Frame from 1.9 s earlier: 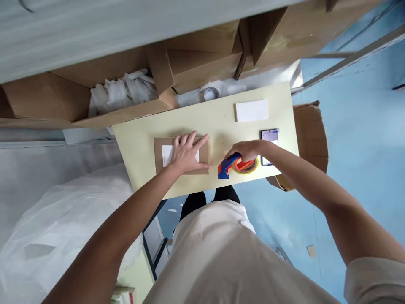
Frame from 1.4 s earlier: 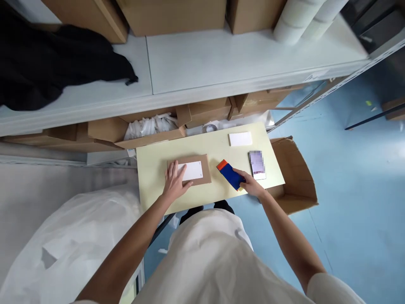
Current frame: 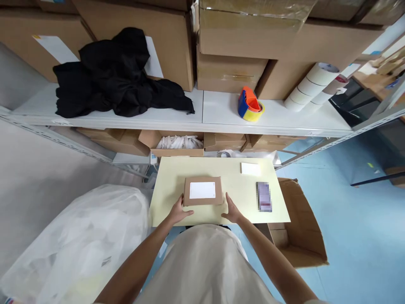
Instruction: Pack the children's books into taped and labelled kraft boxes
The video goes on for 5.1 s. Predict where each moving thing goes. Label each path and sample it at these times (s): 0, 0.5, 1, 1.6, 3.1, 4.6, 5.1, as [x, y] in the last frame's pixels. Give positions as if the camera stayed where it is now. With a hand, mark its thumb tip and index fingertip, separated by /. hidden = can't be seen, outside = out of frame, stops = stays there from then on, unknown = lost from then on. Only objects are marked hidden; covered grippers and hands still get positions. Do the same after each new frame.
small kraft box: [203, 191] [211, 191] [213, 189] stops
white adhesive label: hidden hidden hidden hidden [259, 161] [239, 168] [238, 164]
stack of white labels: [250, 169] [250, 169] [250, 169] [250, 169] [258, 163] [246, 170] [247, 168]
left hand: [193, 211]/[186, 193] [195, 195]/[194, 193] [198, 191]/[195, 187] [233, 186]/[233, 181] [256, 171]/[253, 166] [244, 163]/[240, 165] [239, 155]/[236, 159]
right hand: [222, 214]/[225, 192] [227, 194]/[226, 199] [228, 192]/[231, 186] [251, 176]/[249, 168] [252, 170]/[249, 167] [248, 167]/[247, 159] [249, 165]/[250, 156]

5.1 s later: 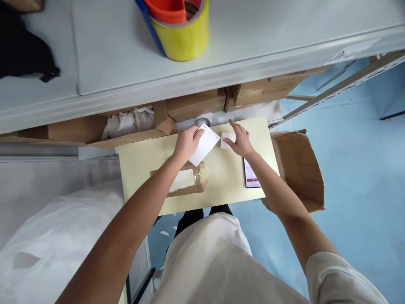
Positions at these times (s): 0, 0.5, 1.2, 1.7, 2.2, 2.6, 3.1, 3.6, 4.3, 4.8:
white adhesive label: [204, 144] [177, 196] [127, 257] [125, 266] [118, 273] [117, 279] [123, 255] [150, 200] [182, 200] [157, 203]
label backing paper: hidden hidden hidden hidden hidden hidden [117, 254] [120, 197] hidden hidden
left hand: [203, 131]/[202, 137] [165, 208]/[169, 204] [112, 274]/[130, 253] [109, 285]/[131, 262] [108, 288]/[127, 269] [114, 282]/[126, 273] [109, 262]/[118, 258] [97, 195]/[97, 197] [101, 122]/[105, 126] [160, 219]/[156, 213]
right hand: [223, 140]/[227, 124] [193, 195]/[202, 171] [135, 264]/[122, 259] [136, 272]/[123, 268] [126, 282]/[116, 275] [108, 297]/[113, 280] [123, 261]/[134, 254] [161, 207]/[173, 204] [190, 207]/[196, 205] [159, 208]/[165, 207]

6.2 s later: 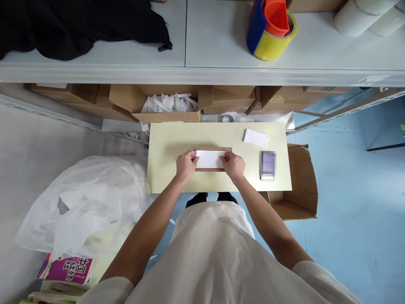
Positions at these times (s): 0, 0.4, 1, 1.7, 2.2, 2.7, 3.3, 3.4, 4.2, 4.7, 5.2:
small kraft box: [211, 159] [211, 159] [211, 159] [210, 158] [210, 160] [238, 160] [347, 220] [347, 221] [317, 201] hidden hidden
white adhesive label: [210, 159] [210, 159] [211, 159] [210, 158] [210, 160] [238, 160] [347, 220] [348, 221] [316, 198] hidden hidden
left hand: [197, 157]/[197, 158] [196, 158]/[187, 148] [207, 178]/[208, 160] [193, 162]/[190, 153] [196, 161]/[192, 159] [215, 160]/[210, 152] [331, 206]/[325, 188] [335, 208]/[326, 193] [305, 204]/[303, 195] [188, 192]/[186, 180] [149, 233]/[145, 223]
right hand: [223, 157]/[224, 158] [224, 157]/[231, 146] [212, 172]/[220, 155] [233, 165]/[237, 159] [230, 158]/[228, 155] [262, 171]/[260, 160] [351, 247]/[355, 241] [350, 244]/[355, 240] [322, 212]/[322, 206] [212, 182]/[211, 177] [159, 206]/[159, 203]

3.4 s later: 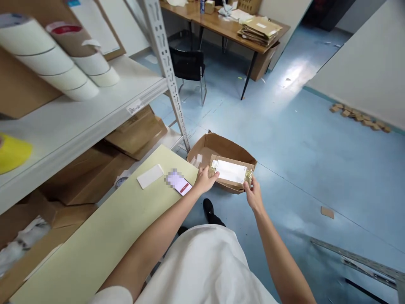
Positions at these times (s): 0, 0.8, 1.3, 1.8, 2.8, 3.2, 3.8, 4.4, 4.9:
small kraft box: [231, 172] [213, 177] hidden hidden hidden hidden hidden hidden hidden
white adhesive label: [231, 172] [211, 176] hidden hidden hidden hidden hidden hidden hidden
left hand: [218, 173]/[212, 166] [207, 189]/[205, 182] outside outside unknown
right hand: [245, 182]/[249, 173] [223, 179]/[225, 171] [102, 291]/[110, 277] outside unknown

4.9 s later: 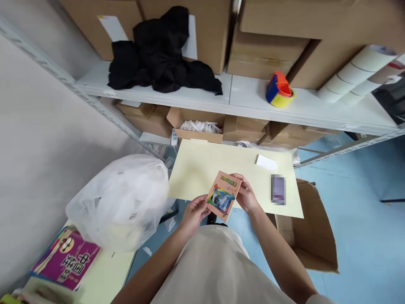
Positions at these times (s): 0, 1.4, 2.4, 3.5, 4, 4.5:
peach children's book with waterfall picture: [223, 195] [231, 173] [228, 170] [212, 166] [189, 149] [187, 149]
left hand: [209, 203]/[208, 197] [220, 188]/[222, 187] [214, 178]/[218, 178] [203, 176]/[203, 168] [183, 157]/[185, 153] [180, 154]/[182, 150]
right hand: [234, 186]/[234, 175] [241, 162]/[239, 164] [238, 166]/[238, 160] [221, 171]/[220, 167] [194, 152]/[194, 151] [193, 155]/[193, 152]

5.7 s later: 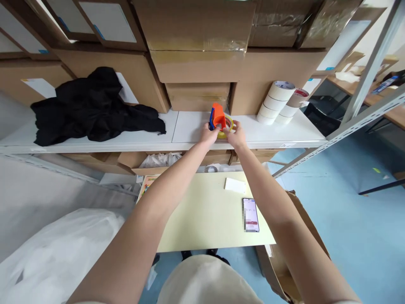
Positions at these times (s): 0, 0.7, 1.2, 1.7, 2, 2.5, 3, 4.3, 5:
orange and blue tape dispenser: [220, 122] [222, 204] [224, 208] stops
white foam wrap sheet: hidden hidden hidden hidden hidden hidden outside [139, 236] [175, 225]
left hand: [220, 126]/[215, 124] [222, 217]/[215, 207] [226, 222]/[220, 211] [219, 230]/[215, 221] [185, 256]/[185, 239] outside outside [87, 231]/[94, 226] [145, 218]/[145, 213]
right hand: [221, 126]/[229, 117] [228, 218]/[231, 206] [230, 224]/[233, 209] unknown

